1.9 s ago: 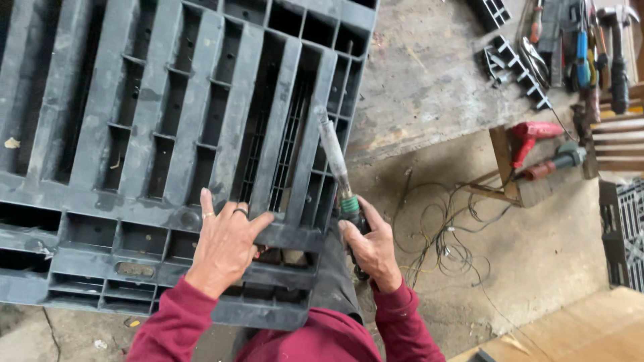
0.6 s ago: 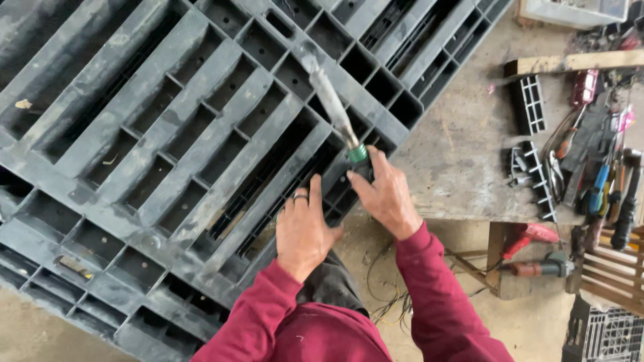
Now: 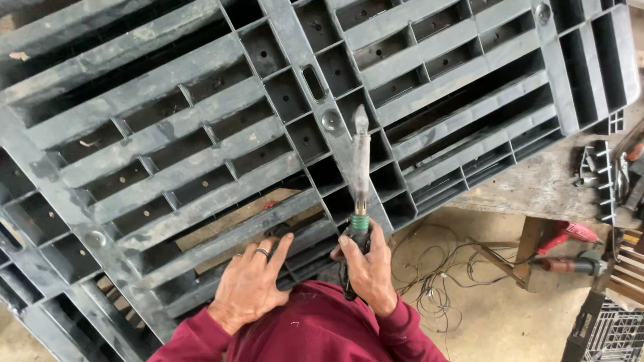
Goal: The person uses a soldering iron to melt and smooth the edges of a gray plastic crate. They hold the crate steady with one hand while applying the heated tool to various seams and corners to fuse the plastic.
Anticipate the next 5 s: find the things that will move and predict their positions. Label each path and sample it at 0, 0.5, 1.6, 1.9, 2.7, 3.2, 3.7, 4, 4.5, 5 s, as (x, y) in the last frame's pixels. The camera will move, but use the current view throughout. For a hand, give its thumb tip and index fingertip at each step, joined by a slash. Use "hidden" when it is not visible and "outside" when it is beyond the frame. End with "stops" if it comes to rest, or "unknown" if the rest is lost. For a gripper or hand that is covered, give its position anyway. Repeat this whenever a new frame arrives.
soldering iron with green and black handle: (360, 204) (314, 192) (389, 138) (384, 151) (363, 167) (359, 157) (349, 131) (349, 132) (353, 124) (336, 125)
large gray plastic pallet: (267, 90) (260, 65) (268, 31) stops
left hand: (284, 294)/(290, 231) (245, 281)/(246, 217) (320, 119)/(275, 92) (319, 108)/(274, 76) (314, 55)/(294, 24) (253, 58)/(246, 66) (252, 100)/(249, 97) (282, 109)/(265, 82) (308, 94)/(279, 82) (262, 108)/(254, 114)
right hand: (344, 237)/(352, 219) (302, 233)/(310, 210) (392, 170)/(396, 149) (385, 181)/(393, 160) (365, 201)/(371, 178) (361, 182)/(366, 166) (354, 155)/(358, 137) (355, 158)/(359, 138) (355, 152)/(361, 134) (343, 154)/(349, 130)

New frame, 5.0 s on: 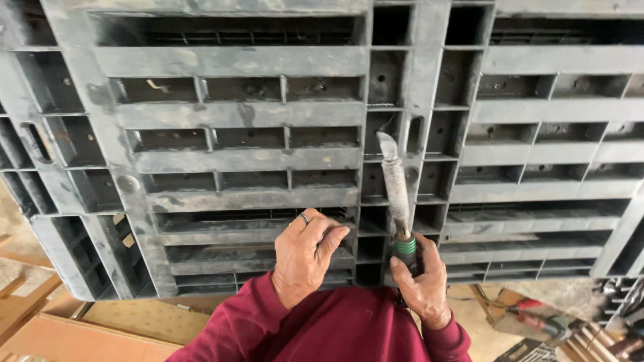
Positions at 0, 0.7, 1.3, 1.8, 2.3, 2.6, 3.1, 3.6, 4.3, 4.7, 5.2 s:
soldering iron with green and black handle: (401, 223) (388, 220) (392, 220) (392, 222) (403, 215) (385, 199) (469, 222) (547, 226) (576, 217) (584, 220) (518, 227)
left hand: (345, 226)/(335, 227) (318, 212)/(308, 200) (276, 136)/(235, 91) (315, 212)/(278, 174) (330, 227)/(304, 186) (346, 241)/(328, 197) (430, 249)/(431, 206) (506, 248)/(525, 196) (545, 200)/(548, 166) (560, 197)/(550, 181) (464, 273)/(476, 252)
right hand: (395, 259)/(411, 235) (383, 260)/(397, 235) (388, 259)/(396, 232) (385, 261)/(393, 233) (391, 255)/(400, 230) (377, 245)/(389, 219) (454, 256)/(466, 234) (524, 258)/(540, 240) (548, 241)/(566, 227) (548, 246)/(567, 231) (498, 259)/(515, 238)

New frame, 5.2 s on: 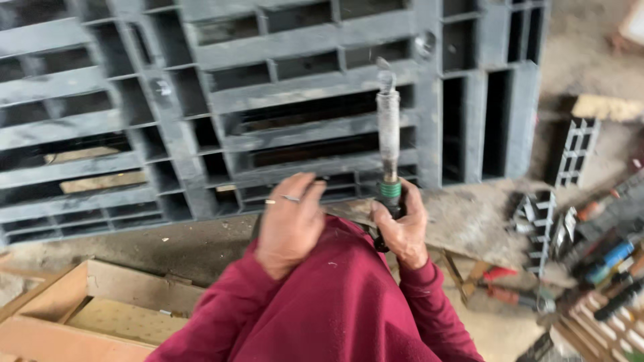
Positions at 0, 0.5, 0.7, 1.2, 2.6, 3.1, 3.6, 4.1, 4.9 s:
soldering iron with green and black handle: (389, 166) (386, 151) (378, 159) (321, 260) (293, 272) (298, 262) (297, 257) (330, 235) (342, 267)
left hand: (321, 209)/(321, 181) (330, 199)/(339, 161) (333, 202)/(340, 162) (278, 287)/(277, 273) (273, 187)/(272, 167) (274, 168)/(278, 151) (218, 182)/(222, 174) (265, 237)/(256, 223) (289, 186)/(284, 167)
right hand: (376, 203)/(391, 179) (370, 186)/(383, 165) (362, 197)/(376, 176) (307, 291)/(318, 272) (275, 303)/(290, 282) (279, 289)/(295, 270) (287, 291)/(298, 269) (330, 265)/(336, 242) (332, 291)/(339, 272)

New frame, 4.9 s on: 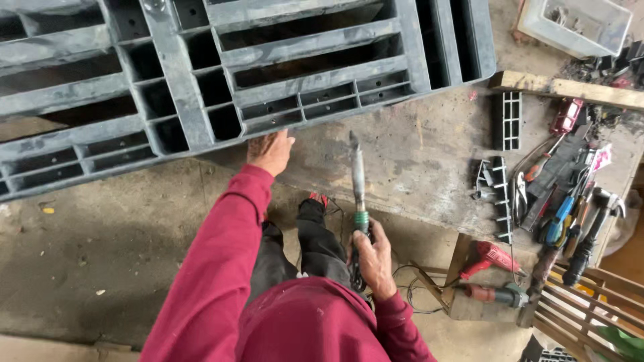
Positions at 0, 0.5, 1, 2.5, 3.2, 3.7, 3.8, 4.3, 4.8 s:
soldering iron with green and black handle: (360, 207) (358, 211) (352, 210) (298, 220) (293, 210) (294, 207) (294, 203) stops
left hand: (293, 139)/(287, 119) (287, 141)/(277, 122) (294, 108)/(260, 75) (264, 121)/(260, 106) (273, 128)/(257, 104) unknown
right hand: (355, 231)/(357, 217) (354, 236)/(355, 220) (348, 248)/(352, 215) (295, 247)/(307, 238) (294, 231)/(303, 219) (294, 227)/(304, 217) (294, 227)/(303, 218) (297, 220)/(305, 210) (298, 215)/(307, 212)

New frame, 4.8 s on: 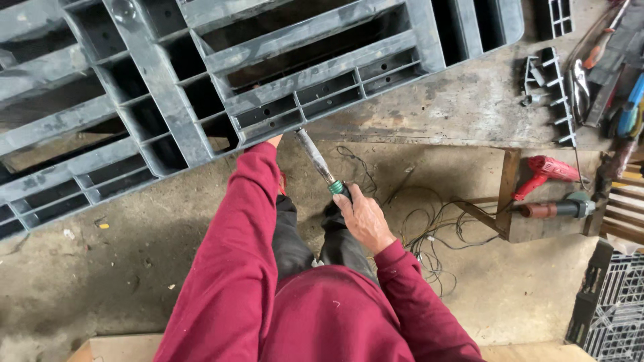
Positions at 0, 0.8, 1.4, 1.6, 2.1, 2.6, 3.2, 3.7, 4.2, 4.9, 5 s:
right hand: (337, 197)/(344, 191) (339, 189)/(348, 183) (337, 196)/(346, 193) (337, 197)/(344, 192) (335, 192)/(345, 191) (335, 187)/(346, 187) (333, 185)/(343, 185) (335, 191)/(342, 187) (332, 190)/(341, 191) (330, 185)/(338, 189) (330, 185)/(338, 187)

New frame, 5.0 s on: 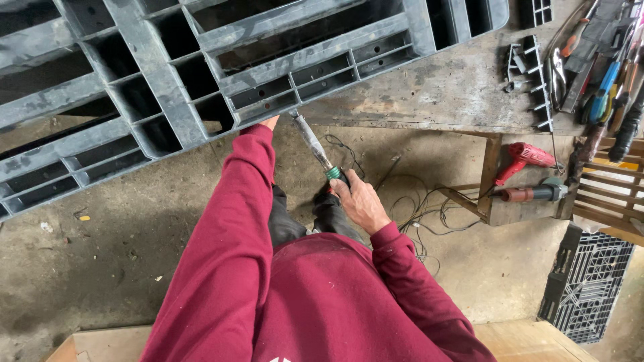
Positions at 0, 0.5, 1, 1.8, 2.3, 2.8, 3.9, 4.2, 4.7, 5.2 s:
left hand: (284, 94)/(264, 77) (283, 92)/(264, 76) (281, 93)/(260, 73) (277, 87)/(260, 69) (275, 86)/(261, 68) (274, 86)/(256, 65) (275, 84)/(258, 66) stops
right hand: (334, 180)/(342, 182) (334, 179)/(342, 180) (335, 181)/(342, 180) (336, 193)/(342, 182) (338, 187)/(337, 182) (338, 184)/(336, 183) (337, 179)/(337, 177) (338, 189)/(341, 185) (334, 187)/(336, 180) (332, 183)/(330, 182)

